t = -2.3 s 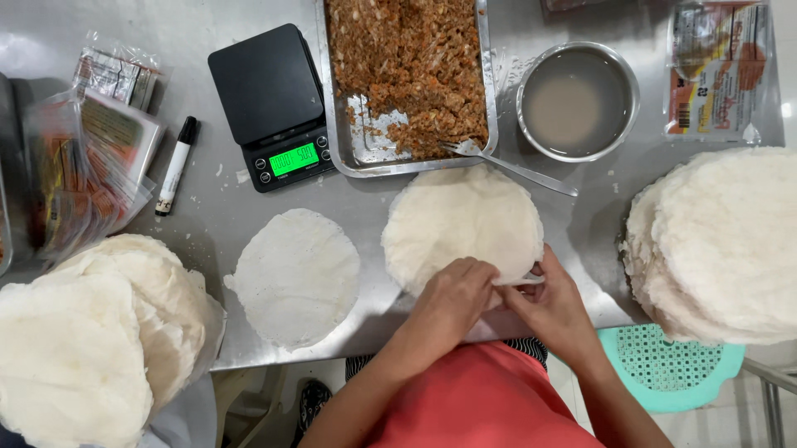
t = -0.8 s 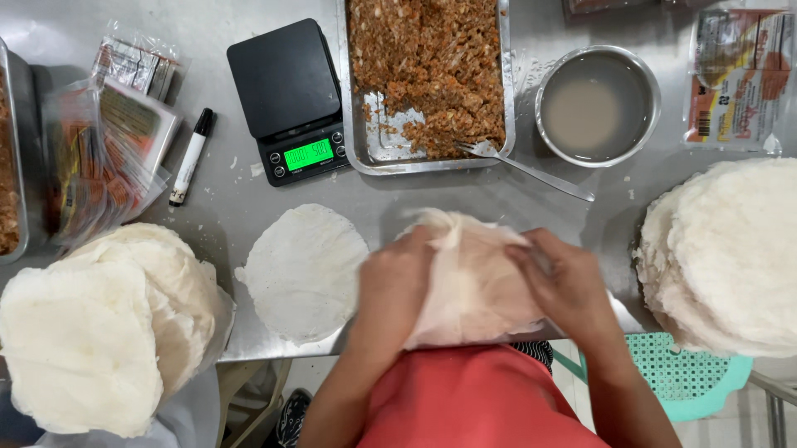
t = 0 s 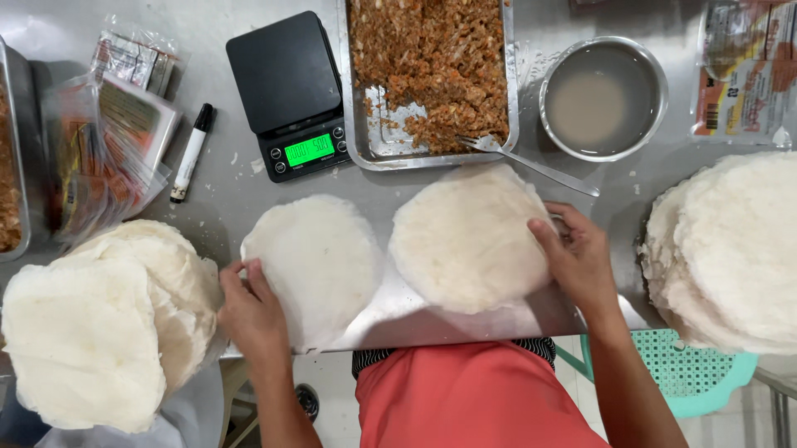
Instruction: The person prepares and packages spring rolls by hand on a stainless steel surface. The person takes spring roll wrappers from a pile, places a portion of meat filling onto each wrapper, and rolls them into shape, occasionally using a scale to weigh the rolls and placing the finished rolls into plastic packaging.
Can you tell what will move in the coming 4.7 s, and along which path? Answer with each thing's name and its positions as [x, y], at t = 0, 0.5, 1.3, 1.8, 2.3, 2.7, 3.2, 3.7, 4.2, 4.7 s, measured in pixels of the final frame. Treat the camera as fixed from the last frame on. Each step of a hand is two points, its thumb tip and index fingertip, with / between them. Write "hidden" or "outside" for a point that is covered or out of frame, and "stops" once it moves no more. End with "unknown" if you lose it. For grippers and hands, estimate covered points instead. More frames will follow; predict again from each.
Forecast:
small stack of spring roll wrappers: [471, 239] [470, 235] [468, 234] [461, 238] [466, 242] [496, 241] [504, 247] [524, 254] [474, 240] [480, 235]
thin round spring roll wrapper: hidden hidden hidden hidden hidden [469, 258] [461, 253] [363, 285] [308, 265] [311, 268]
left hand: [256, 263]/[244, 265] [536, 313]/[517, 272] [505, 290]/[495, 278] [496, 251]/[495, 224] [501, 254]/[497, 259] [471, 240]/[467, 245] [438, 228]/[443, 224] [303, 256]/[300, 262] [312, 258]/[289, 272] [527, 309]/[517, 271]
right hand: [538, 221]/[533, 217] [530, 299]/[541, 268] [524, 275]/[527, 239] [513, 264]/[527, 264] [525, 247]/[520, 213] [541, 245]/[543, 215] [550, 243]/[550, 242] [605, 220]/[609, 221] [548, 266]/[547, 247] [533, 300]/[539, 269]

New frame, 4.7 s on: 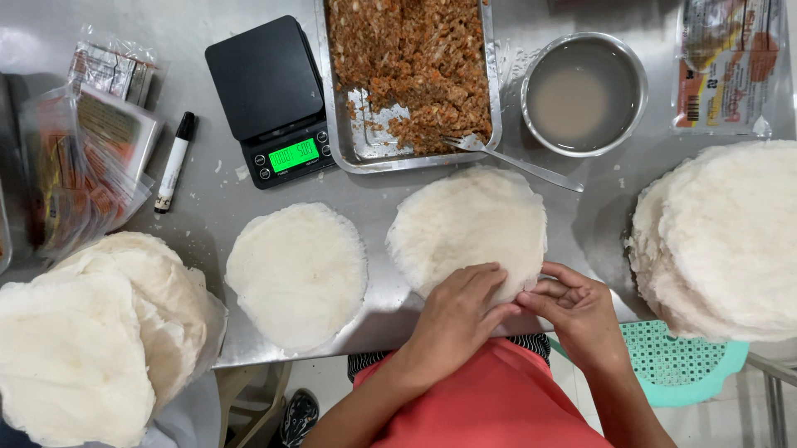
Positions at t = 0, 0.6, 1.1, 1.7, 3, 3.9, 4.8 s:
small stack of spring roll wrappers: [467, 235] [473, 243] [464, 250] [487, 271] [479, 243] [496, 255] [475, 238]
thin round spring roll wrapper: hidden hidden [491, 285] [457, 277] [296, 275] [296, 275] hidden
thin round spring roll wrapper: hidden hidden hidden hidden hidden [463, 252] [293, 275]
left hand: [516, 309]/[504, 270] [499, 310]/[496, 307] [490, 272]/[481, 274] [440, 254]/[451, 249] [502, 277]/[498, 278] [482, 239]/[478, 233] [253, 276]/[220, 270]
right hand: [523, 299]/[528, 267] [532, 281]/[541, 224] [529, 278]/[532, 217] [516, 258]/[517, 250] [534, 289]/[537, 238] [529, 257]/[522, 251] [544, 218]/[558, 236]

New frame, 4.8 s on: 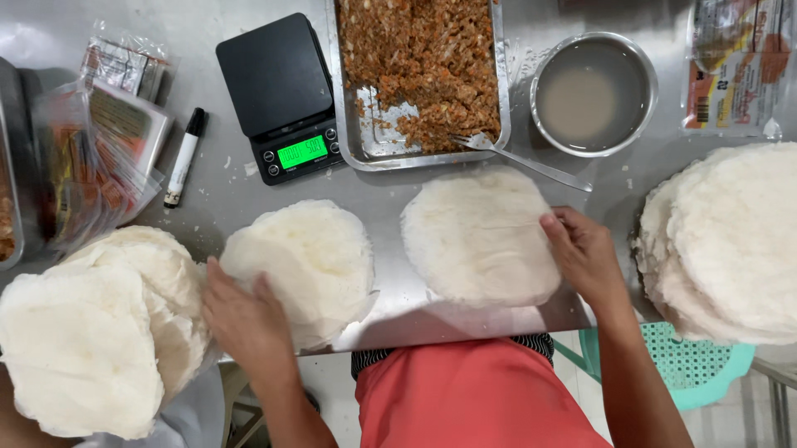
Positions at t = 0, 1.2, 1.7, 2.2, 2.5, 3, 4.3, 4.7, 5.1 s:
small stack of spring roll wrappers: [481, 238] [467, 249] [470, 264] [512, 278] [524, 256] [473, 245] [457, 243] [458, 250] [497, 281]
thin round spring roll wrapper: hidden [494, 282] [469, 274] [437, 286] [299, 285] [293, 278] stops
thin round spring roll wrapper: hidden hidden hidden hidden hidden hidden [489, 286] [481, 276] [454, 275]
left hand: [259, 272]/[227, 265] [475, 260]/[476, 264] [477, 250]/[473, 232] [418, 234]/[420, 236] [230, 269]/[237, 282] [535, 324]/[518, 284] [494, 268]/[489, 269] [504, 289]/[489, 247] [478, 247]/[467, 233]
right hand: [551, 219]/[564, 238] [536, 287]/[532, 240] [514, 269]/[514, 262] [539, 236]/[548, 251] [581, 229]/[592, 257] [580, 264]/[546, 257] [525, 301]/[529, 254] [524, 271]/[513, 235] [509, 250]/[506, 249]

